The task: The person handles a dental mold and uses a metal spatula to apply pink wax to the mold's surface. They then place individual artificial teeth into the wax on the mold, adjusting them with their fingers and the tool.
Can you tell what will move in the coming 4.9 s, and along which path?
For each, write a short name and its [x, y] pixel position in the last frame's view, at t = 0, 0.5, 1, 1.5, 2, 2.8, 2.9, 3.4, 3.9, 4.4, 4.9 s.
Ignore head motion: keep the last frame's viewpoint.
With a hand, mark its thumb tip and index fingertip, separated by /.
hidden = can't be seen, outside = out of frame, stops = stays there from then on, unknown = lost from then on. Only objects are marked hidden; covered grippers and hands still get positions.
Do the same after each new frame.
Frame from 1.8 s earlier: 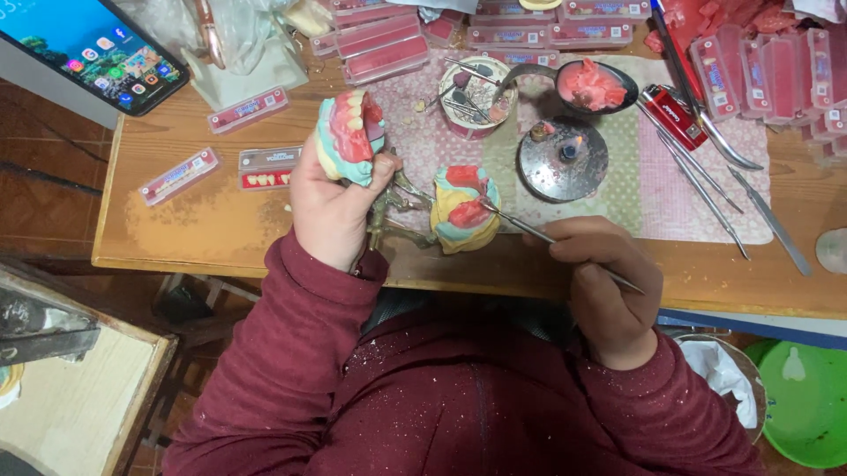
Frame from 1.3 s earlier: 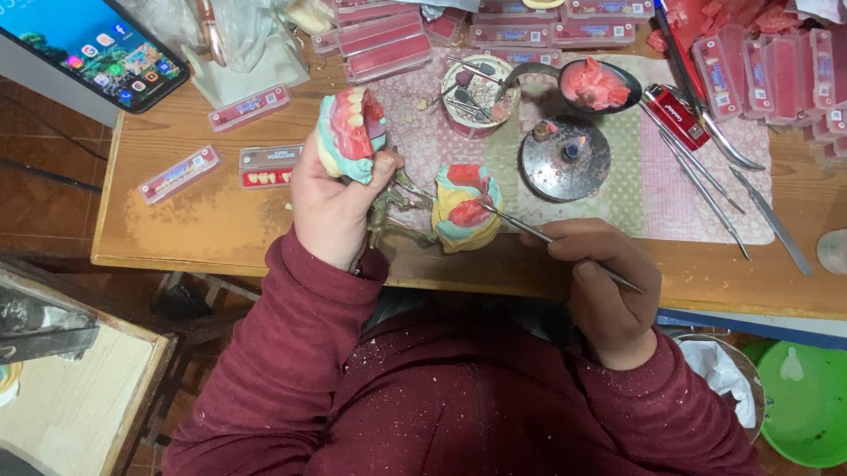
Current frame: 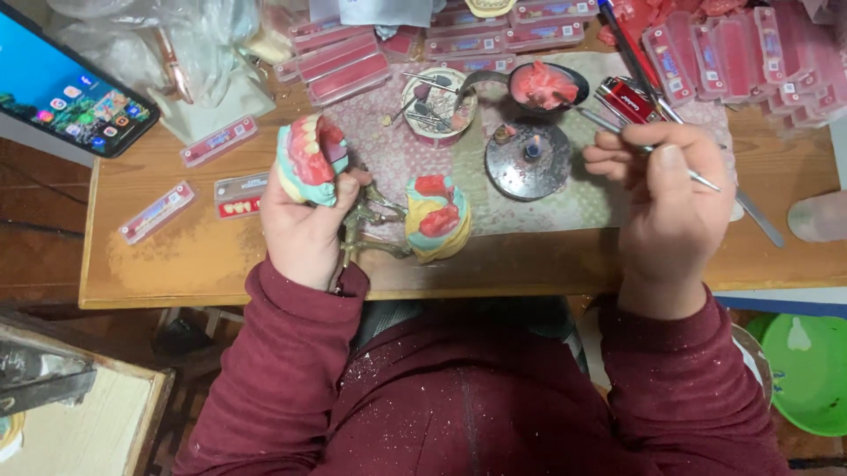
dental molds on hinged metal articulator: [368, 205] [367, 211] [306, 206] [76, 264] [78, 278] [309, 203] [329, 201] [336, 203] stops
metal wax spatula: [648, 149] [665, 163] [622, 180] stops
small artificial tooth: [261, 233] [261, 233] [261, 233] [261, 233] [255, 229] [429, 216] [431, 225] [397, 249] [397, 246] [405, 245] [409, 243]
left hand: [353, 181]/[325, 139] [357, 184]/[320, 130] [272, 178]/[227, 122] [1, 250]/outside [26, 262]/outside [305, 183]/[249, 106] [335, 184]/[284, 102] [346, 186]/[300, 109] stops
right hand: [677, 146]/[641, 139] [652, 181]/[658, 181] [613, 185]/[618, 178] [352, 245]/[355, 236] [275, 232]/[280, 219] [459, 207]/[451, 198] [460, 216]/[455, 209] [419, 246]/[414, 235] stops

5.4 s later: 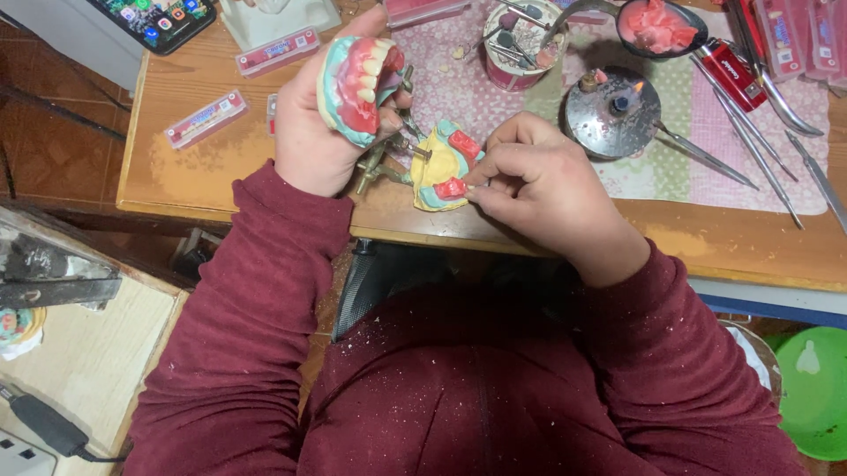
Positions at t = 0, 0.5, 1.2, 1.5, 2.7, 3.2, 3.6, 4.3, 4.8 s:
dental molds on hinged metal articulator: [394, 140] [387, 132] [372, 63] [338, 48] [447, 120] [448, 126] stops
small artificial tooth: [470, 188] [469, 198] hidden hidden hidden [446, 187] stops
left hand: [407, 121]/[375, 29] [385, 117]/[361, 19] outside outside [443, 86]/[441, 20] [454, 114]/[450, 35] [403, 142]/[382, 96] [438, 192]/[452, 181] [439, 194]/[455, 183]
right hand: [472, 194]/[474, 181] [489, 212]/[501, 97] [511, 185]/[555, 64] [485, 175]/[483, 163] [513, 208]/[535, 139] [459, 234]/[489, 128] stops

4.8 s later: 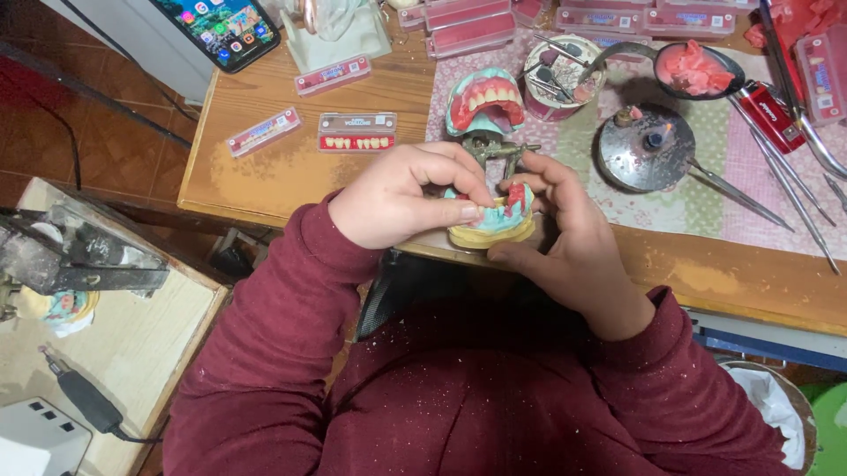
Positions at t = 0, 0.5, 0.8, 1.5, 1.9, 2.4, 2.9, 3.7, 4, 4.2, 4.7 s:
dental molds on hinged metal articulator: [488, 153] [488, 152] [487, 150] [486, 151] [489, 153] [477, 158] [491, 169] [485, 165] [482, 160] [475, 161] [482, 176]
translucent plastic alcohol torch bottle: hidden hidden hidden hidden hidden outside outside [629, 249] outside outside outside
left hand: [472, 216]/[489, 206] [472, 214]/[486, 207] [471, 218]/[490, 203] [469, 213]/[483, 206] [441, 180]/[461, 162] [472, 162]/[494, 64] [499, 138]/[497, 71] [500, 132]/[497, 70] [501, 137]/[500, 81] [492, 127]/[483, 78] [499, 146]/[491, 51]
right hand: [491, 256]/[529, 158] [491, 254]/[530, 157] [490, 254]/[529, 157] [489, 254]/[529, 157] [500, 252]/[541, 156] outside [772, 270]/outside [581, 273]/[633, 226] outside outside [758, 224]/[770, 227]

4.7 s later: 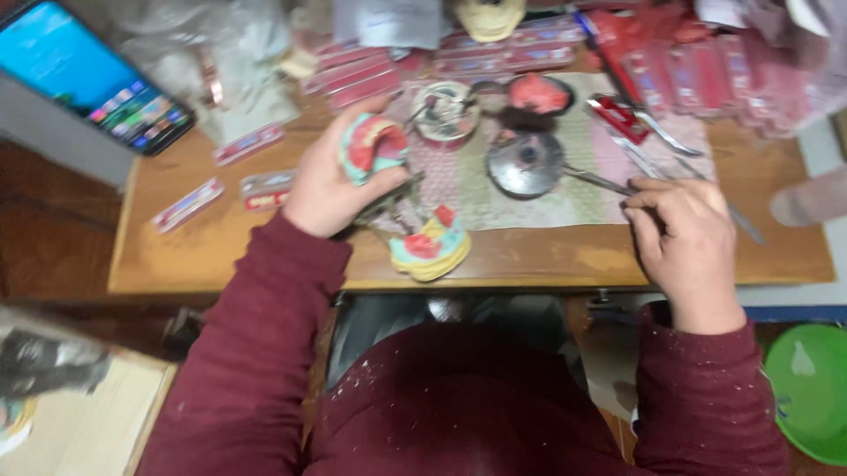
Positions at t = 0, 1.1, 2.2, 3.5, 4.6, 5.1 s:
dental molds on hinged metal articulator: [394, 205] [450, 224] [451, 222] [446, 224] [449, 230] [450, 231]
metal wax spatula: [617, 188] [596, 175] [635, 176] [605, 177] [541, 227] [530, 227]
left hand: [402, 177]/[379, 103] [474, 187]/[466, 132] [467, 189]/[467, 142] [462, 185]/[463, 138] [458, 190]/[459, 138] [453, 191]/[456, 132]
right hand: [630, 205]/[637, 205] [601, 156]/[587, 160] [628, 158]/[612, 158] [609, 161]/[578, 150] [482, 188]/[508, 198] [475, 192]/[505, 209]

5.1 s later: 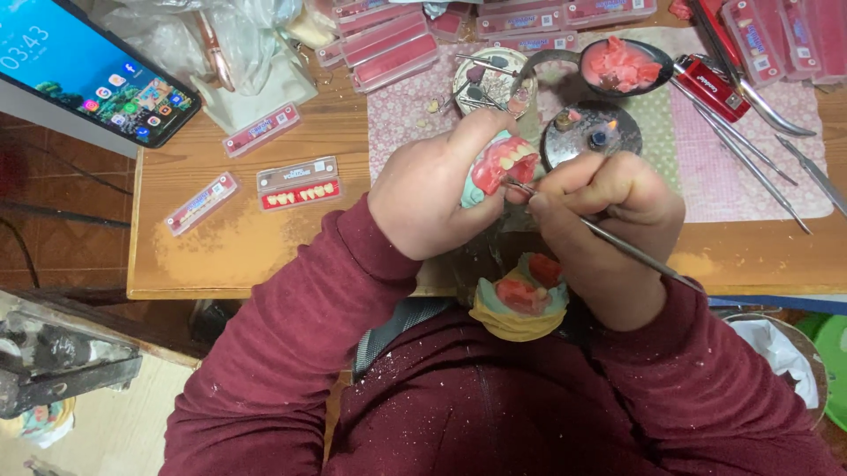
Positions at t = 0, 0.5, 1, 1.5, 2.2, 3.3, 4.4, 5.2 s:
metal wax spatula: [603, 235] [595, 236] [579, 255] [510, 199] [593, 234] [578, 241] [576, 242] [589, 241]
right hand: [536, 197]/[578, 220] [528, 198]/[567, 211] [509, 216]/[539, 225] [533, 235]/[512, 223] [533, 206]/[567, 214] [514, 212]/[550, 219] [513, 207]/[547, 220] [524, 203]/[563, 221]

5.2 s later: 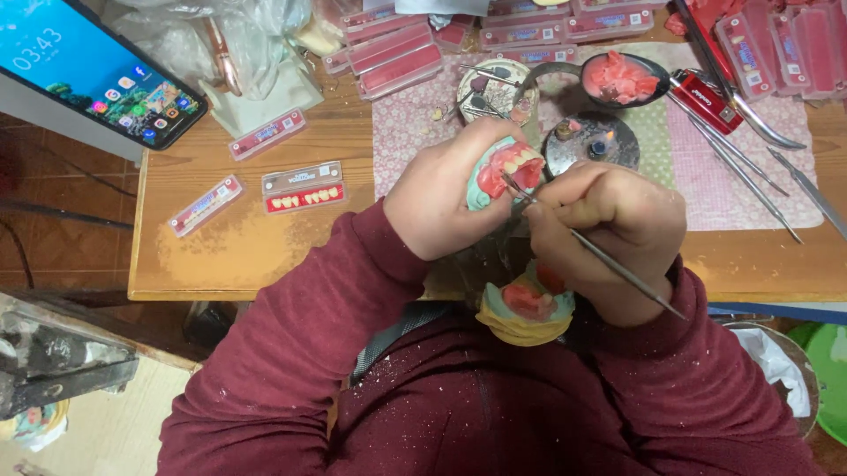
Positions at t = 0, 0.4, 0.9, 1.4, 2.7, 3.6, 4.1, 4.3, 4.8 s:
dental molds on hinged metal articulator: [503, 243] [500, 245] [498, 242] [499, 244] [480, 238] [493, 239] [487, 240] [487, 242] [486, 230]
metal wax spatula: [593, 247] [604, 221] [587, 240] [597, 256] [627, 135] [711, 51] [766, 46] [741, 122] [738, 260]
left hand: [511, 196]/[519, 138] [509, 197]/[518, 134] [510, 200]/[518, 141] [508, 199]/[514, 137] [502, 204]/[493, 137] [511, 194]/[498, 137] [510, 191]/[497, 135] [508, 191]/[498, 132] [504, 188]/[491, 126]
right hand: [530, 209]/[569, 227] [554, 191]/[583, 208] [524, 203]/[561, 222] [522, 222]/[555, 228] [526, 125]/[583, 114] [654, 30]/[688, 39] [693, 21]/[736, 39] [660, 87]/[726, 112] [715, 216]/[702, 202]

